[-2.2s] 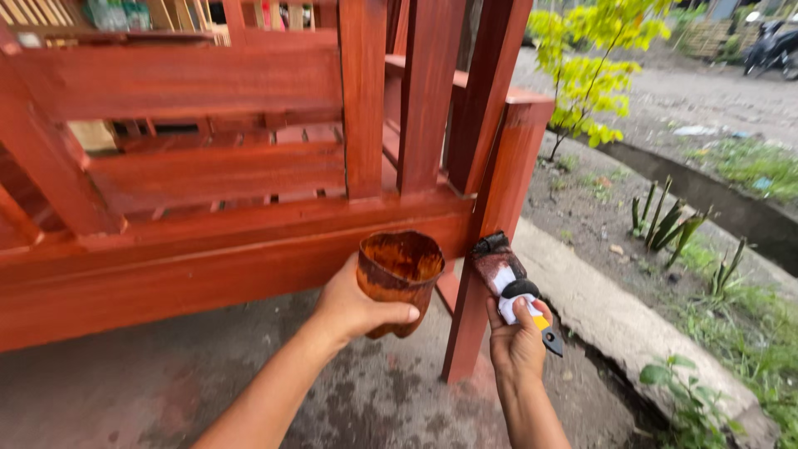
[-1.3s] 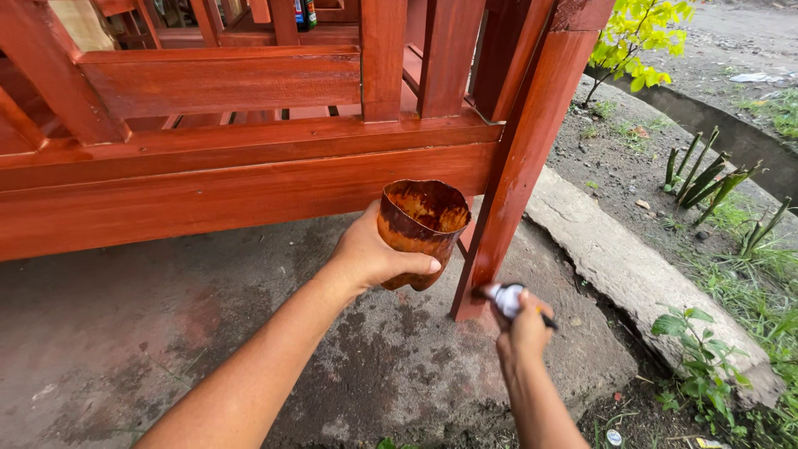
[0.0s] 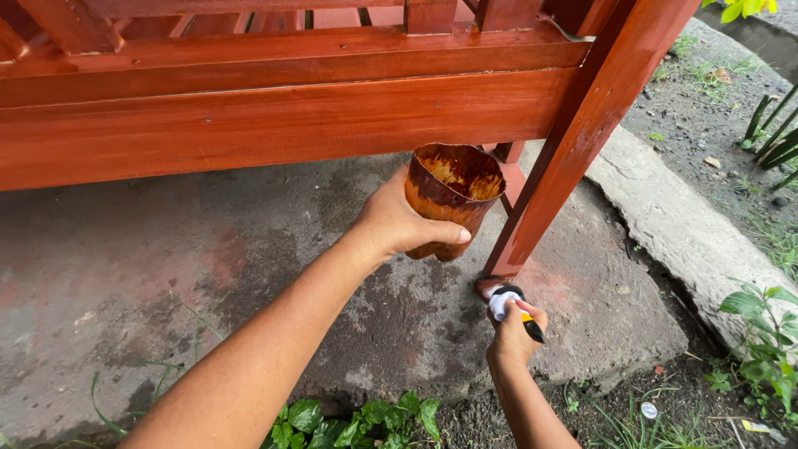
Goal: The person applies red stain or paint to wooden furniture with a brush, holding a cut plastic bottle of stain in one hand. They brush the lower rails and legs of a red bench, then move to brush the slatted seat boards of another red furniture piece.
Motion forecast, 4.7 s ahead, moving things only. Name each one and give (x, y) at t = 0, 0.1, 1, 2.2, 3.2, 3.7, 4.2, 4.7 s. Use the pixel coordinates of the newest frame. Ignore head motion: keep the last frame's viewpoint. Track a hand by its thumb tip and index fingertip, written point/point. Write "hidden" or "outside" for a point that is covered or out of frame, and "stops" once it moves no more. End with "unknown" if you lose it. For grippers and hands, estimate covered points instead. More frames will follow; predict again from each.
cut plastic bottle of stain: (451, 197) (455, 198) (474, 194) (467, 198) (460, 203) (477, 175) (493, 121) (492, 84)
paintbrush with black and yellow handle: (509, 306) (523, 307) (553, 269) (590, 215) (504, 304) (554, 257) (709, 86) outside
left hand: (464, 238)/(437, 172) (466, 236)/(439, 170) (484, 240)/(451, 170) (474, 242)/(447, 173) (468, 243)/(444, 177) (488, 223)/(462, 147) (504, 173)/(475, 83) (512, 139)/(485, 43)
right hand: (514, 288)/(529, 293) (531, 292)/(549, 296) (563, 266)/(583, 270) (611, 205)/(622, 200) (509, 285)/(521, 291) (564, 244)/(576, 248) (723, 69)/(758, 69) outside

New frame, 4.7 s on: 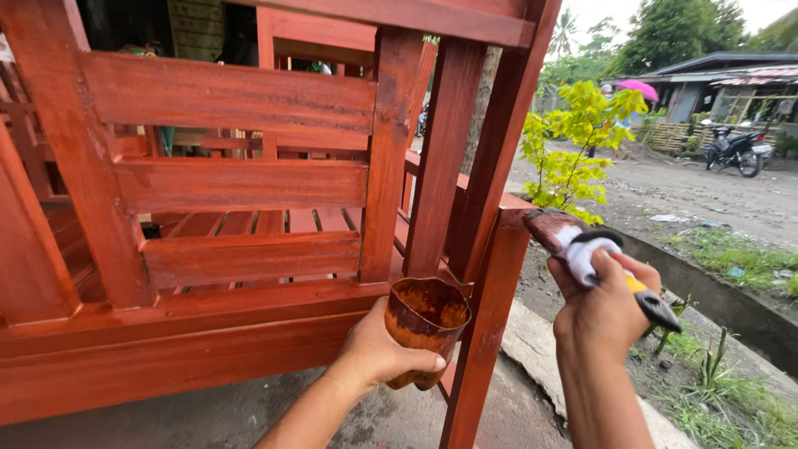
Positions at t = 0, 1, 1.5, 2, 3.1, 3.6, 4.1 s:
cut plastic bottle of stain: (424, 327) (445, 305) (440, 303) (438, 306) (424, 310) (433, 317) (417, 315)
paintbrush with black and yellow handle: (594, 259) (535, 251) (582, 273) (567, 264) (530, 359) (516, 383) (543, 257)
left hand: (440, 361)/(417, 301) (458, 341)/(435, 286) (452, 335)/(428, 281) (453, 340)/(429, 285) (437, 343)/(413, 285) (448, 354)/(423, 289) (430, 354)/(404, 290)
right hand: (603, 251)/(625, 253) (525, 261)/(531, 262) (588, 274)/(608, 279) (568, 270)/(590, 274) (534, 361)/(553, 366) (517, 374)/(533, 378) (549, 254)/(573, 261)

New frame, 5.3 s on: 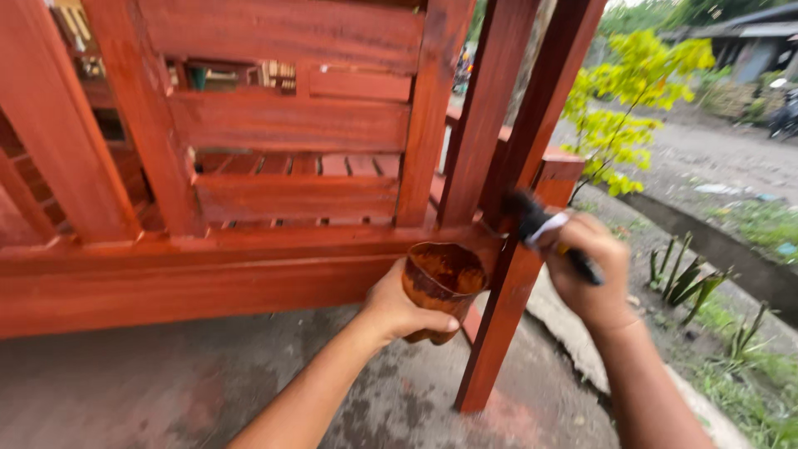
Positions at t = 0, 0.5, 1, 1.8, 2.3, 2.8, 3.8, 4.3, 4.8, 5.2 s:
cut plastic bottle of stain: (443, 287) (448, 332) (431, 342) (424, 342) (408, 333) (396, 348) (382, 350) (381, 349) (384, 343) (394, 343)
paintbrush with black and yellow handle: (549, 229) (502, 315) (456, 358) (558, 325) (494, 336) (458, 386) (439, 356) (454, 328) (501, 299) (493, 322)
left hand: (452, 322)/(429, 262) (446, 379)/(437, 294) (434, 392)/(429, 307) (423, 382)/(410, 322) (408, 370)/(397, 313) (396, 388)/(382, 329) (381, 389)/(372, 325) (381, 390)/(373, 328) (384, 380)/(375, 322) (394, 382)/(384, 323)
right hand: (549, 247)/(550, 244) (513, 335)/(503, 328) (460, 375)/(454, 365) (568, 329)/(579, 325) (490, 341)/(498, 340) (455, 395)/(458, 389) (446, 366)/(437, 352) (451, 352)/(437, 342) (494, 298)/(500, 296) (487, 331)/(491, 328)

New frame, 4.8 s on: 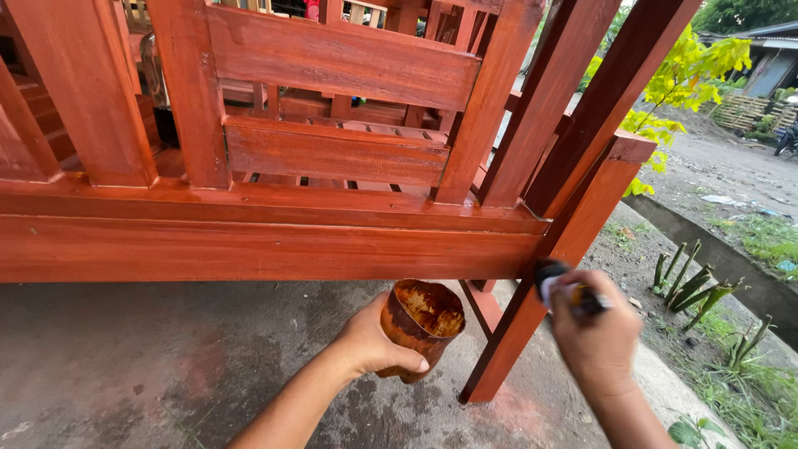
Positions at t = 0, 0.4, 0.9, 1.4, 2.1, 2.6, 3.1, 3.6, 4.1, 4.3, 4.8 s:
cut plastic bottle of stain: (420, 326) (431, 326) (422, 334) (415, 337) (401, 349) (391, 353) (385, 360) (383, 361) (378, 361) (384, 357) (398, 360)
paintbrush with black and yellow handle: (565, 289) (548, 313) (486, 354) (466, 305) (466, 301) (449, 298) (432, 308) (455, 286) (447, 284) (456, 297) (452, 306)
left hand: (422, 367)/(409, 302) (432, 369)/(418, 304) (427, 372)/(413, 312) (420, 370)/(404, 318) (406, 386)/(390, 328) (394, 393)/(380, 330) (388, 399)/(373, 338) (386, 397)/(371, 341) (381, 399)/(366, 337) (386, 397)/(372, 335) (400, 402)/(385, 338)
right hand: (556, 287)/(564, 285) (539, 322)/(546, 320) (484, 386)/(481, 388) (458, 332)/(457, 335) (442, 334)/(445, 335) (446, 299)/(456, 301) (442, 316)/(443, 317) (457, 284)/(457, 276) (450, 291)/(454, 289) (456, 297)/(447, 298) (447, 310)/(458, 307)

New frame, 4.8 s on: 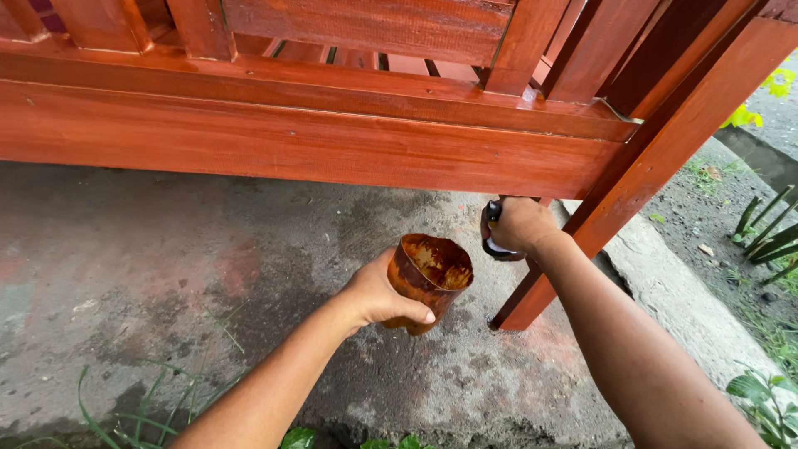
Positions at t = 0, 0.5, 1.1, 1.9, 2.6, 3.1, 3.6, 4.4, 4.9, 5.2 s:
cut plastic bottle of stain: (429, 278) (428, 282) (463, 263) (420, 241) outside outside (81, 167) (130, 178) outside outside
paintbrush with black and yellow handle: (495, 227) (494, 257) (536, 280) (656, 180) (78, 145) outside (311, 182) (556, 207) (166, 199) outside
left hand: (429, 320)/(417, 255) (428, 324)/(415, 260) (461, 304)/(453, 237) (413, 281)/(421, 209) outside outside (93, 214)/(85, 140) (135, 228)/(129, 152) outside outside
right hand: (489, 231)/(502, 228) (488, 255)/(493, 250) (535, 282)/(534, 275) (646, 177)/(659, 186) (62, 172)/(46, 154) outside (314, 203)/(314, 193) (541, 217)/(547, 229) (149, 230)/(141, 218) outside

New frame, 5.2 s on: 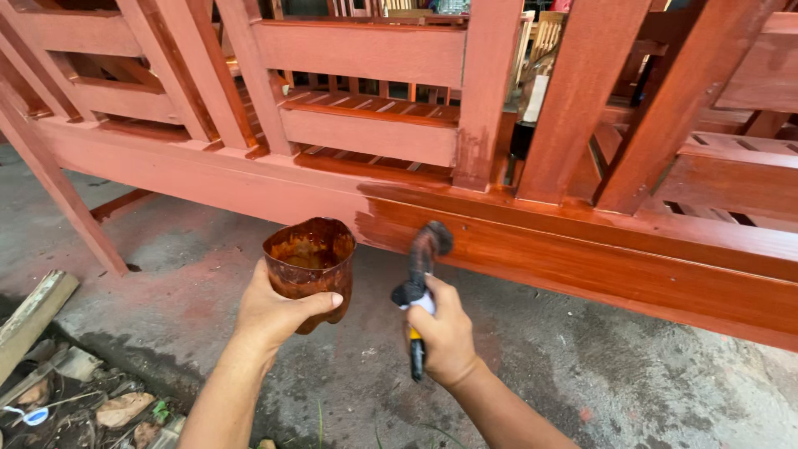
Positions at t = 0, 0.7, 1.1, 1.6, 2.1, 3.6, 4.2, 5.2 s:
cut plastic bottle of stain: (309, 269) (421, 274) (637, 309) (720, 334) (743, 339) outside hidden hidden
paintbrush with black and yellow handle: (419, 294) (563, 333) outside outside outside outside hidden outside
left hand: (336, 299)/(295, 253) (449, 314)/(405, 250) (669, 371)/(602, 276) (761, 403)/(675, 296) (790, 409)/(701, 301) outside unknown
right hand: (409, 321)/(410, 311) (561, 359)/(573, 354) outside outside outside outside unknown

